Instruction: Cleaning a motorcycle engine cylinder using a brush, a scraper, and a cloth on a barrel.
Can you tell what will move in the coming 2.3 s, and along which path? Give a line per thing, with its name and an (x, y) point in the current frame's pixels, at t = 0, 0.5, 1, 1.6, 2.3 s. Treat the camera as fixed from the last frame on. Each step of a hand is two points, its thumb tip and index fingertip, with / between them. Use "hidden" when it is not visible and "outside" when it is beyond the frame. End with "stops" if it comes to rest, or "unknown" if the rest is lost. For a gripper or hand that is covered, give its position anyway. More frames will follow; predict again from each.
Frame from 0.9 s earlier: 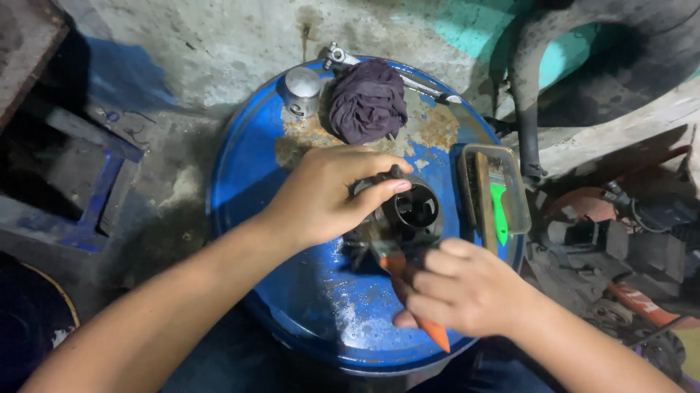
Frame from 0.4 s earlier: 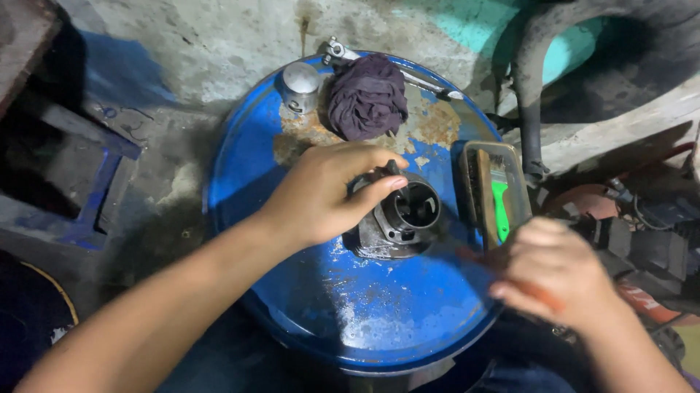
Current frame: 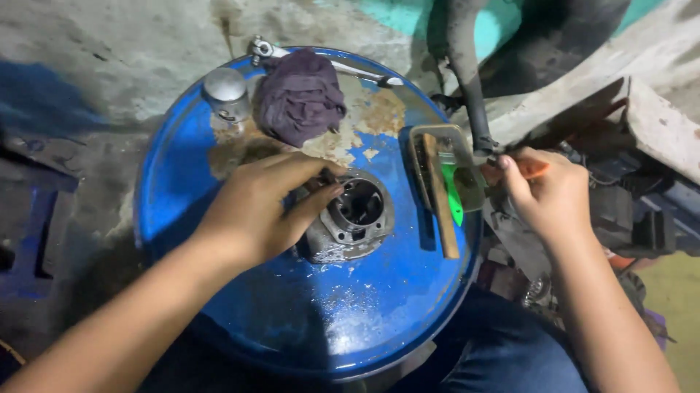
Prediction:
orange-handled paintbrush: (505, 172) (521, 171) (408, 230) (367, 236) (389, 222)
metal engine cylinder: (350, 216) (348, 219) (339, 222) (330, 223) (333, 221)
left hand: (338, 192)/(340, 172) (345, 190)/(343, 171) (347, 179)/(321, 194) (339, 180)/(335, 174) (329, 177)/(330, 170)
right hand: (507, 160)/(511, 176) (540, 152)/(544, 184) (419, 218)/(404, 218) (356, 223)/(365, 231) (387, 199)/(390, 218)

